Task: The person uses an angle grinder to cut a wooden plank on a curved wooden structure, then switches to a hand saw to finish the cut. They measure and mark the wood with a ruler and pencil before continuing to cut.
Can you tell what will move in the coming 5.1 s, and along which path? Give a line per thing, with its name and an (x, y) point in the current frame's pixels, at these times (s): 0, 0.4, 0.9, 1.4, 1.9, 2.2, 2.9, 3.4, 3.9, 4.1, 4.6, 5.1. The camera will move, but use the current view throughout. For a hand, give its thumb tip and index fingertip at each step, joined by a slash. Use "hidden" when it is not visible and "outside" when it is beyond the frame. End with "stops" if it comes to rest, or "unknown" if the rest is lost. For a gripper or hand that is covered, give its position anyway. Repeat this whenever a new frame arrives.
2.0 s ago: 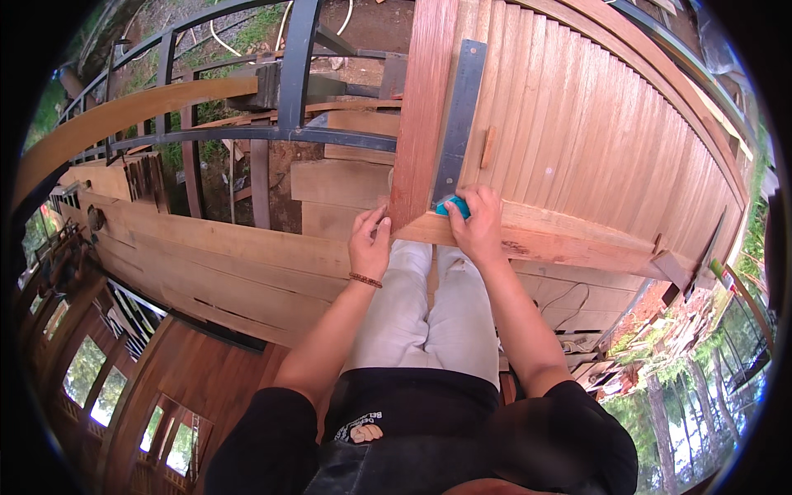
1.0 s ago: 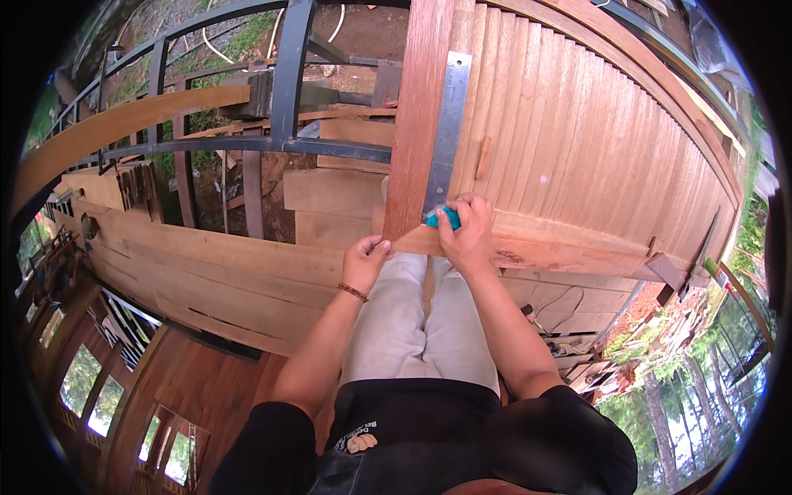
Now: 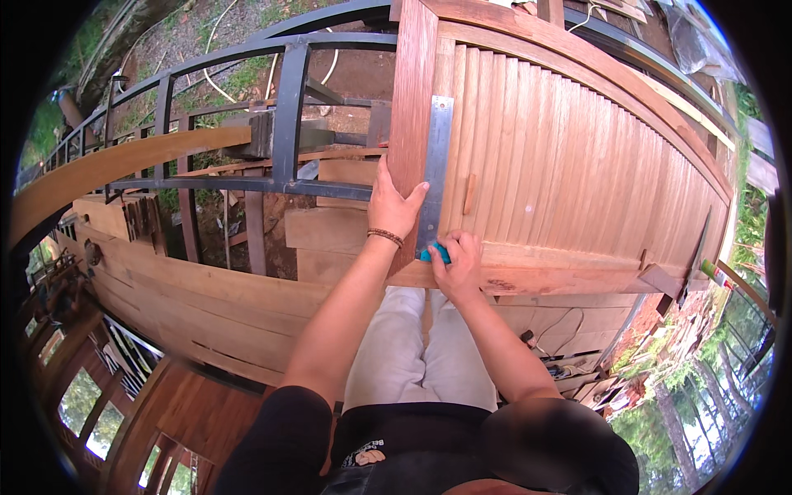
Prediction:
left hand: (420, 186)/(379, 158) (423, 183)/(384, 157) (424, 184)/(384, 155) (423, 183)/(386, 148) (424, 181)/(388, 148) (423, 182)/(385, 148) stops

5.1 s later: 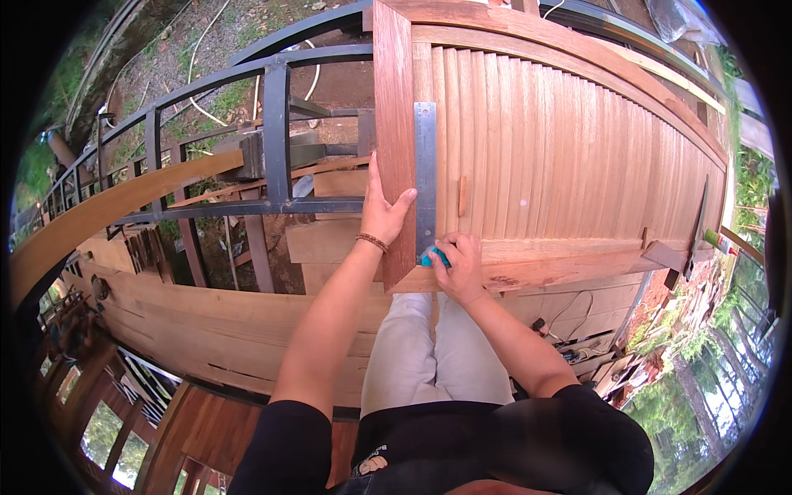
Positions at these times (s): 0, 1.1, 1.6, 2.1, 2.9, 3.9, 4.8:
steel try square with teal handle: (426, 186) (477, 177) (480, 170) stops
short reddish mitered wooden plank: (395, 144) (394, 130) (370, 243) (404, 123) (395, 121) (397, 149) (400, 165)
left hand: (413, 193)/(372, 153) (410, 206)/(364, 175) (314, 276)/(287, 236) (432, 258)/(381, 222) (419, 250)/(375, 216) (374, 261)/(374, 252) (392, 292)/(394, 286)
right hand: (433, 256)/(438, 246) (469, 241)/(470, 221) (469, 233)/(466, 214) (407, 181)/(415, 179) (384, 169)/(398, 120) (377, 161)/(394, 109) (376, 165)/(398, 114)

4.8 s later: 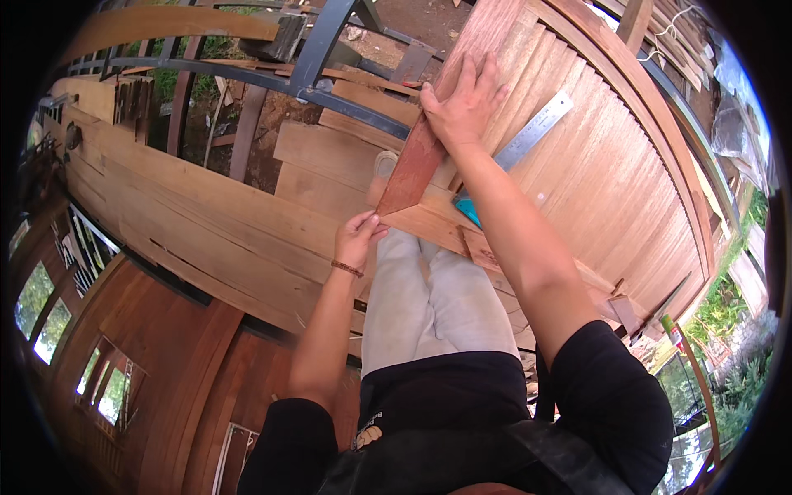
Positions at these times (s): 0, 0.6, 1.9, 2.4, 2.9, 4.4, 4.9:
steel try square with teal handle: (514, 152) (504, 149) (512, 135) (492, 143) (479, 137) (484, 120) (495, 81)
short reddish mitered wooden plank: (448, 101) (447, 77) (471, 92) (463, 101) (459, 100) (459, 60) (459, 60)
left hand: (377, 219)/(379, 213) (442, 102)/(415, 67) (407, 202)/(405, 165) (408, 142)/(405, 125) (448, 128)/(431, 90) (482, 104)/(486, 98) (500, 54)/(500, 51)
right hand: (428, 89)/(475, 56) (464, 196)/(500, 176) (468, 187)/(501, 161) (450, 196)/(482, 168) (441, 196)/(472, 166) (512, 127)/(526, 114) (543, 44)/(547, 23)

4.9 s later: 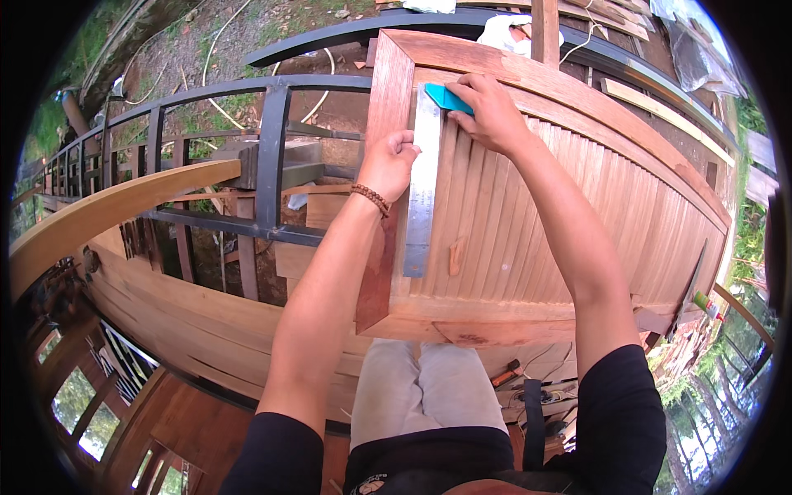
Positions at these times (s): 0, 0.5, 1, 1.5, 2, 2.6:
steel try square with teal handle: (423, 173) (420, 146) stops
short reddish mitered wooden plank: (382, 167) (389, 154) stops
left hand: (417, 146)/(418, 139) (391, 150)/(362, 125) stops
right hand: (454, 112)/(450, 87) (454, 97)/(449, 72) (454, 99)/(447, 81) (456, 97)/(446, 82) (464, 99)/(447, 86) (463, 98)/(447, 87)

